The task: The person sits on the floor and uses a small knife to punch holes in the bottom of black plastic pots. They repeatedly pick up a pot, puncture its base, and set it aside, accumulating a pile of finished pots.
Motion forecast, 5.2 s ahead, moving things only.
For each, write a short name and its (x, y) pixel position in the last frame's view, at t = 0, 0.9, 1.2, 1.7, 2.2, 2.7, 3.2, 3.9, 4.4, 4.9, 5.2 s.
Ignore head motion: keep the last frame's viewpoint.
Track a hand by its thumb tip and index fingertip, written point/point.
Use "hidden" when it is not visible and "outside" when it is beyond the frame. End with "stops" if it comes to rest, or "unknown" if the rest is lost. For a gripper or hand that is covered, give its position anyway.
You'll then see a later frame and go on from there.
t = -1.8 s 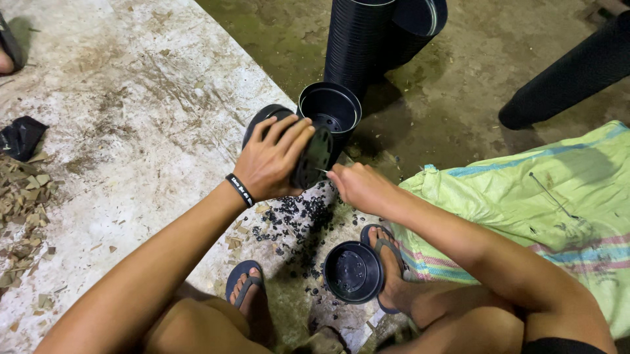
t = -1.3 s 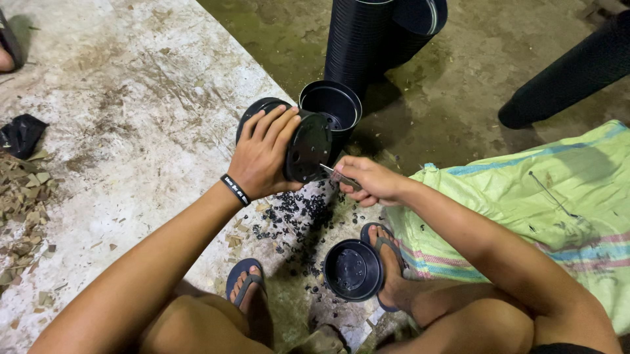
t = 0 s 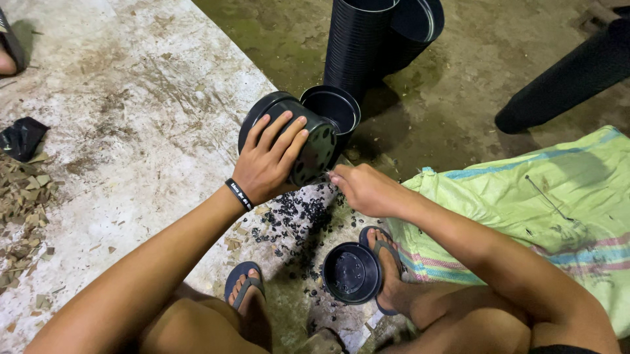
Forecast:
small knife: (330, 175) (344, 169) (336, 168) (335, 169) (339, 175) (338, 172) (336, 176) (333, 179) (359, 146) (356, 137) (383, 87)
black plastic pot: (290, 140) (295, 146) (289, 142) (292, 142) (294, 148) (294, 144) (294, 150) (294, 155) (295, 145) (305, 135) (323, 107)
left hand: (304, 179)/(306, 129) (302, 182)/(275, 108) (305, 182)/(281, 116) (304, 183)/(304, 122) (306, 189)/(309, 121) (304, 189)/(304, 120) (302, 187)/(304, 118) (301, 195)/(296, 123) (302, 185)/(272, 110) (317, 173)/(273, 101) (316, 159)/(275, 120)
right hand: (335, 181)/(337, 181) (346, 176)/(349, 170) (340, 168)/(338, 181) (336, 172)/(334, 182) (335, 178)/(336, 175) (338, 170)/(336, 179) (330, 181)/(329, 181) (343, 189)/(341, 177) (361, 148)/(358, 160) (347, 145)/(346, 147) (359, 105)/(374, 101)

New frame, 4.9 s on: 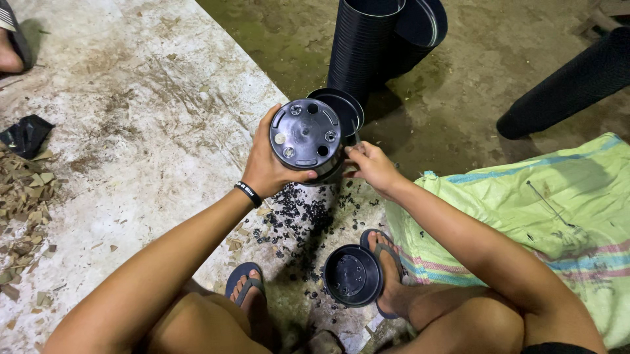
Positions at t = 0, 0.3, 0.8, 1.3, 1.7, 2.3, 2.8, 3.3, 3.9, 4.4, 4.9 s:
small knife: (357, 142) (385, 93) (331, 127) (340, 163) (366, 188) (366, 205) (362, 206) (369, 202) (368, 197) (373, 196) (379, 196)
black plastic pot: (307, 139) (325, 111) (346, 101) (331, 112) stops
black plastic pot: (352, 275) (352, 275) (356, 276) (354, 273) (335, 241) (333, 220) (331, 218) (332, 216) (332, 212) (333, 213) (326, 215)
short stack of nested black pots: (352, 280) (352, 280) (356, 281) (354, 278) (346, 247) (351, 224) (350, 223) (352, 222) stops
left hand: (319, 176)/(277, 105) (317, 162)/(278, 124) (330, 319)/(350, 290) (361, 310)/(361, 298) (334, 229)/(331, 228) (342, 211)/(341, 213) (343, 209)/(341, 210) (347, 207)/(345, 204) (347, 201)/(342, 201) (341, 195)/(344, 202) (327, 193)/(340, 203)
right hand: (348, 149)/(347, 152) (361, 110)/(376, 107) (344, 129)/(340, 124) (347, 169)/(346, 157) (361, 196)/(370, 192) (367, 253)/(365, 201) (364, 251)/(370, 209) (368, 248)/(376, 206) (366, 244)/(376, 202) (370, 242)/(378, 200) (372, 236)/(379, 198)

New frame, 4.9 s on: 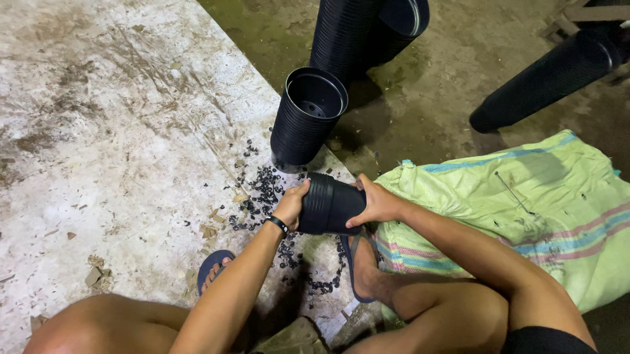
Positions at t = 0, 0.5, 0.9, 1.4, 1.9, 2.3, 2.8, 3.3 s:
small knife: (357, 184) (357, 179) (377, 195) (307, 248) (330, 193) (344, 149) (345, 136) hidden
black plastic pot: (308, 202) (308, 193) (281, 183) (286, 156) (290, 131) (268, 147) (273, 153) (294, 169)
short stack of nested black pots: (334, 205) (337, 198) (355, 209) (319, 247) stops
left hand: (306, 180)/(318, 191) (300, 174)/(305, 179) (263, 163)/(266, 173) (270, 150)/(274, 149) (263, 97)/(273, 96) (244, 128)/(251, 120) (248, 133)/(254, 125) (281, 194)/(255, 108)
right hand: (350, 224)/(358, 186) (347, 221)/(356, 178) (367, 233)/(378, 198) (334, 264)/(316, 234) (329, 206)/(334, 201) (345, 162)/(345, 156) (321, 175)/(333, 148) (311, 206)/(321, 132)

